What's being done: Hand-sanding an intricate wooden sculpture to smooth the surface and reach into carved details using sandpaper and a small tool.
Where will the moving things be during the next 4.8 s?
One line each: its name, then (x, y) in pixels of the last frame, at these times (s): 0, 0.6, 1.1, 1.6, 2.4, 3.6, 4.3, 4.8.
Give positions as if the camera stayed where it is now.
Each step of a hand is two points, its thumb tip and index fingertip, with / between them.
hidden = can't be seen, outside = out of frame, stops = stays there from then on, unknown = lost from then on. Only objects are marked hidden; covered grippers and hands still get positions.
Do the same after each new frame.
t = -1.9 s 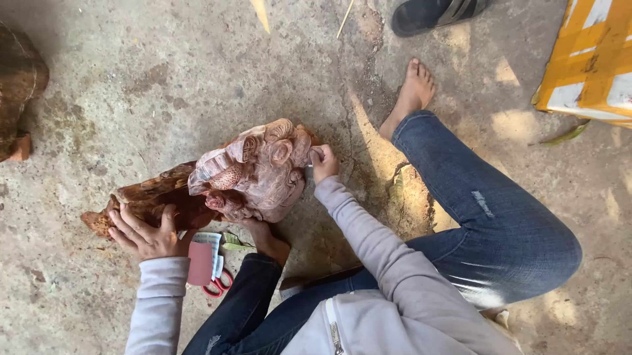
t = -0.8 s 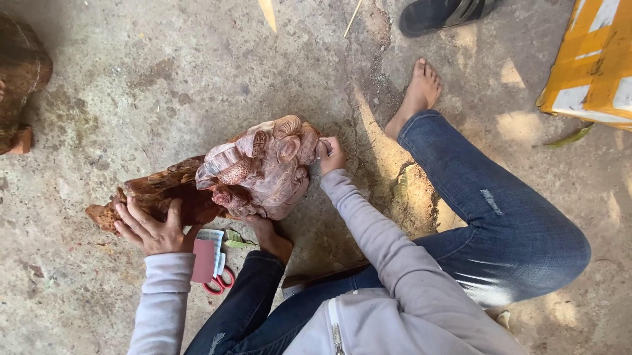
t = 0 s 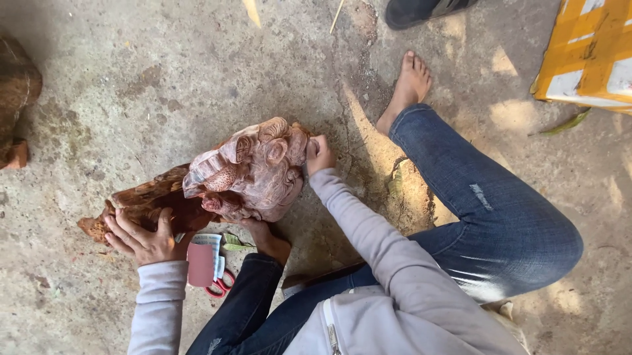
small folded sandpaper piece: (312, 149) (306, 140) (302, 143) (308, 142) (300, 148) (306, 150) (308, 140) (301, 141)
left hand: (167, 208)/(160, 205) (203, 222)/(157, 210) (197, 219)/(154, 199) (195, 220)/(157, 207) (195, 226)/(152, 210) (198, 228)/(156, 204) (201, 224)/(158, 204) (207, 226)/(162, 208)
right hand: (310, 141)/(310, 145) (303, 134)/(303, 130) (297, 139)/(297, 135) (304, 138)/(302, 134) (293, 147)/(295, 139) (301, 147)/(301, 141) (299, 141)/(299, 136) (290, 140)/(290, 137)

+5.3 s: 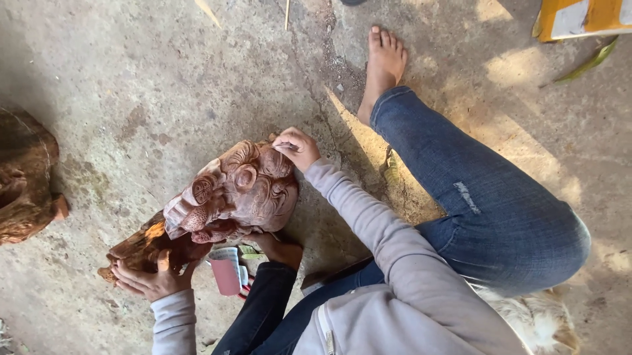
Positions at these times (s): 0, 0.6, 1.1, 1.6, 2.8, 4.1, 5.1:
small folded sandpaper piece: (286, 147) (295, 139) (296, 142) (292, 143) (308, 138) (320, 154) (321, 149)
left hand: (210, 252)/(159, 243) (207, 250)/(155, 241) (212, 249)/(165, 242) (211, 245)/(163, 237) (215, 239)/(171, 240) (192, 237)/(184, 240) (196, 237)/(188, 241)
right hand: (274, 149)/(276, 142) (285, 142)/(284, 137) (288, 143)/(285, 139) (283, 139)/(282, 135) (303, 134)/(302, 132) (315, 149)/(314, 149) (314, 145)/(314, 145)

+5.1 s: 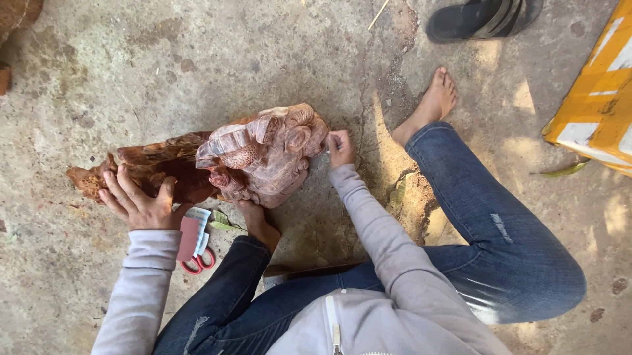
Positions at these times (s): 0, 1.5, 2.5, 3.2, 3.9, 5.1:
small folded sandpaper piece: (333, 144) (343, 139) (335, 140) (342, 118) (331, 124) (237, 159)
left hand: (172, 176)/(165, 176) (178, 176)/(172, 173) (178, 175)/(172, 170) (196, 182)/(181, 178) (194, 183)/(185, 181) (180, 179)/(179, 186)
right hand: (328, 138)/(328, 137) (331, 133)/(333, 130) (327, 138)/(330, 130) (333, 112)/(338, 114) (320, 125)/(324, 125) (234, 168)/(235, 164)

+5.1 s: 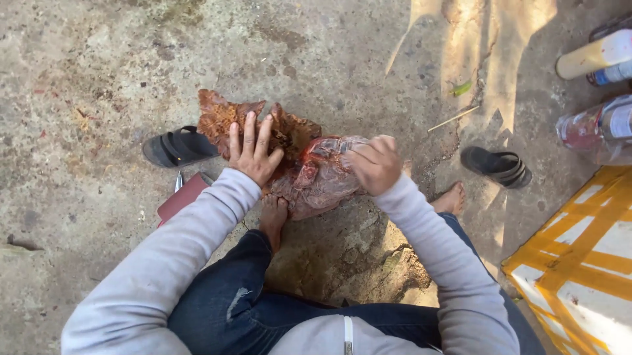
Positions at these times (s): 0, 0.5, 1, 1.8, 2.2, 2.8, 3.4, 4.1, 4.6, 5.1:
small folded sandpaper piece: (354, 150) (339, 152) (349, 161) (347, 168) (347, 171) (355, 172) (360, 165) (319, 157) (333, 155) (361, 154)
right hand: (347, 155)/(347, 154) (335, 155)/(334, 154) (349, 163)/(348, 161) (342, 171)/(345, 172) (343, 165)/(346, 167) (349, 162)/(352, 167) (356, 162)/(356, 161) (320, 169)/(323, 170) (336, 160)/(339, 162) (357, 156)/(355, 156)

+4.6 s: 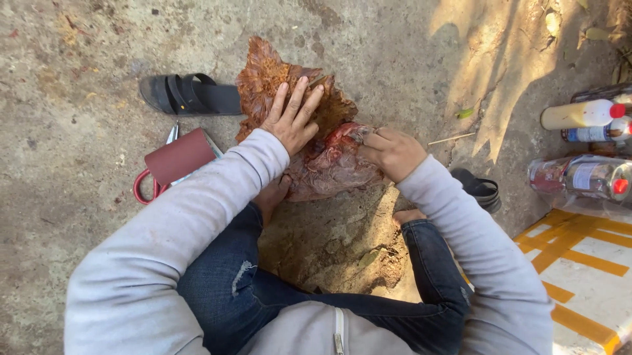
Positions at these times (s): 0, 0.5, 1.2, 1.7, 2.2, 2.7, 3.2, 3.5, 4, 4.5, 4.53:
small folded sandpaper piece: (362, 141) (387, 147) (386, 153) (401, 172) (385, 176) (378, 178) (370, 179) (367, 182) (336, 173) (343, 168) (344, 167)
left hand: (318, 119)/(309, 119) (316, 119)/(308, 119) (314, 115)/(308, 117) (310, 117)/(305, 118) (315, 115)/(310, 116) (311, 114)/(307, 115) (318, 119)/(315, 119) (381, 197)/(365, 169) (349, 166)/(345, 161) (351, 161)/(350, 159) (352, 161)/(351, 159)
right hand: (364, 147)/(366, 150) (383, 148)/(380, 148) (387, 149)/(386, 147) (393, 156)/(396, 156) (379, 162)/(385, 161) (374, 164)/(379, 162) (368, 171)/(370, 168) (373, 183)/(369, 176) (416, 224)/(414, 208) (419, 218)/(416, 207) (419, 218)/(415, 207)

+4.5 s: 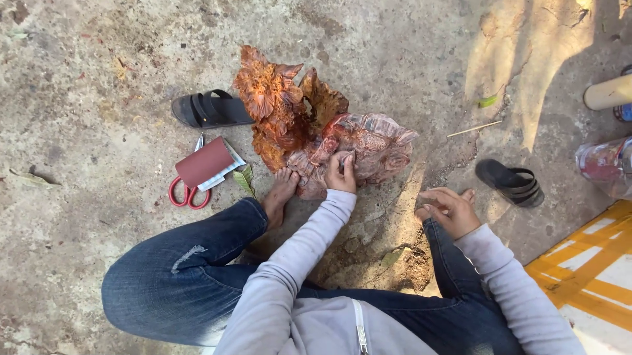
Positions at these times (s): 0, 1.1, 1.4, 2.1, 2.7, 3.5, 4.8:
small folded sandpaper piece: (345, 163) (346, 161) (343, 158) (345, 158) (345, 159) (390, 188) (354, 169)
left hand: (351, 156)/(351, 155) (352, 158)/(354, 156) (349, 157)/(351, 156) (349, 155)/(348, 155) (351, 156)/(350, 154) (392, 184)/(388, 179) (353, 160)/(356, 159)
right hand: (424, 208)/(419, 197) (429, 207)/(426, 197) (430, 205)/(428, 195) (428, 203)/(424, 193) (424, 202)/(421, 193) (395, 193)/(397, 190) (396, 207)/(392, 197)

